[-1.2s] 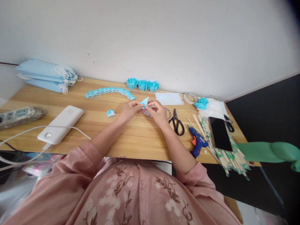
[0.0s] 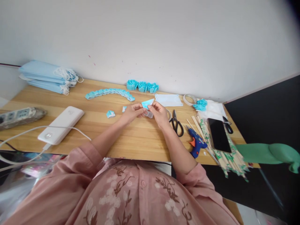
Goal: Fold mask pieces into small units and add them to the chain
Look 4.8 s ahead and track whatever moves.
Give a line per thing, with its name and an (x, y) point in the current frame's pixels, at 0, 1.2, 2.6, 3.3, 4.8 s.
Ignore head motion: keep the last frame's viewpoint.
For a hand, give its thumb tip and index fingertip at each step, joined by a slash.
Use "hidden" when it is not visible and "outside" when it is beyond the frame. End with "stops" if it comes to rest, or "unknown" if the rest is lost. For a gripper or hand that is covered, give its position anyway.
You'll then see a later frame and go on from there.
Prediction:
right hand: (148, 105)/(151, 110) (148, 106)/(149, 106) (147, 108)/(145, 106) (147, 108)/(147, 100) (150, 106)/(149, 100)

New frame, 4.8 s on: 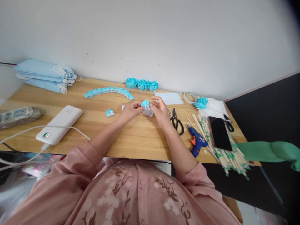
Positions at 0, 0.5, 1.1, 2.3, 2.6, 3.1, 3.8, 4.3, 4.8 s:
right hand: (149, 104)/(149, 99) (151, 107)/(147, 105) (149, 110)/(145, 109) (147, 110)/(146, 112) (146, 110)/(146, 107) (148, 108)/(147, 98) (148, 107)/(146, 101) stops

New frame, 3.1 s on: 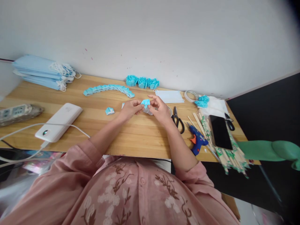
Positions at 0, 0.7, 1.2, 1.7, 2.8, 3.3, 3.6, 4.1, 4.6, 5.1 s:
right hand: (148, 106)/(147, 97) (148, 105)/(146, 99) (147, 105)/(146, 99) (146, 105)/(145, 100) (152, 100)/(151, 96) (152, 99)/(151, 96) (150, 101)/(148, 96) (146, 105)/(147, 96) (150, 102)/(149, 96) (156, 97)/(156, 93)

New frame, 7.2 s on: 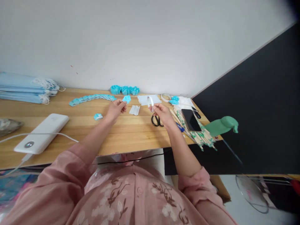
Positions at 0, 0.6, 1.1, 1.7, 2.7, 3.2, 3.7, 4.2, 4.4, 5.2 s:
thin white tape roll: (151, 103) (139, 108) (127, 114) (126, 109) (128, 108) (130, 108) (138, 100) (128, 107) (131, 111) (131, 110)
large black-handled scissors: (157, 117) (157, 117) (157, 117) (160, 110) (148, 109) (139, 109) (147, 106) (143, 107) (144, 103) (138, 108)
right hand: (152, 106)/(150, 108) (149, 105)/(148, 109) (145, 115)/(141, 112) (156, 117)/(157, 107) (150, 106)/(146, 102) (134, 110)/(137, 104) (143, 102)/(146, 101) (136, 103)/(140, 102) (137, 104)/(139, 100) (132, 110)/(134, 104)

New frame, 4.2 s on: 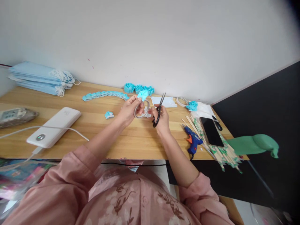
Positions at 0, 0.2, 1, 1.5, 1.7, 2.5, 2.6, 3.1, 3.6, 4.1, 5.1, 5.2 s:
folded blue mask piece: (142, 96) (149, 101) (145, 99) (147, 102) (146, 101) (147, 102) (146, 99) (139, 94) (142, 95) (143, 97) stops
thin white tape roll: (142, 109) (145, 114) (146, 113) (147, 114) (148, 112) (148, 114) (147, 114) (146, 105) (149, 107) (149, 109) stops
large black-handled scissors: (158, 111) (162, 108) (154, 113) (153, 115) (166, 113) (162, 114) (161, 116) (154, 133) (153, 128) (156, 130) (154, 132) (154, 132)
left hand: (145, 98)/(140, 102) (149, 103)/(143, 107) (145, 103)/(142, 105) (147, 107)/(145, 108) (145, 105)/(142, 107) (144, 105)/(144, 106) (143, 103)/(142, 105) (139, 97)/(137, 101) (143, 98)/(139, 101) stops
right hand: (152, 106)/(155, 105) (154, 108)/(156, 103) (147, 113)/(150, 107) (151, 116)/(150, 108) (157, 112)/(160, 105) (151, 113)/(156, 108) (150, 116)/(155, 110) (151, 129)/(142, 129) (151, 123)/(141, 123) (154, 122)/(142, 124) (153, 122)/(140, 127) (152, 122)/(140, 127)

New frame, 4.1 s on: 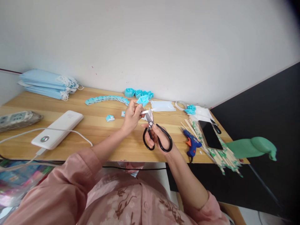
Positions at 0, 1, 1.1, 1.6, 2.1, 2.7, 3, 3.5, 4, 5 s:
folded blue mask piece: (143, 101) (144, 102) (144, 101) (140, 100) (139, 100) (139, 98) (138, 97) (137, 97) (140, 99) (150, 109)
thin white tape roll: (148, 112) (149, 113) (148, 114) (144, 114) (144, 113) (144, 113) (143, 112) (142, 111) (143, 112) (145, 125)
large black-handled scissors: (154, 131) (153, 133) (152, 134) (158, 145) (166, 137) (166, 131) (162, 131) stops
small white snippet of tape: hidden hidden hidden (141, 125) (153, 126) (154, 122) (153, 121) (152, 121) (153, 121) (159, 110)
left hand: (143, 103)/(140, 106) (144, 104)/(141, 107) (143, 104)/(140, 106) (139, 103)/(137, 106) (139, 102)/(137, 105) (139, 101)/(136, 104) (137, 100)/(135, 103) (138, 99)/(135, 102) (141, 102)/(137, 104) (150, 111)/(146, 114)
right hand: (153, 124)/(142, 126) (152, 124)/(140, 129) (151, 125)/(140, 130) (147, 147)/(143, 135) (159, 139)/(163, 137) (164, 126)/(169, 133) (174, 117)/(172, 118) (156, 122)/(153, 122) (156, 121)/(154, 122) (161, 112)/(157, 109)

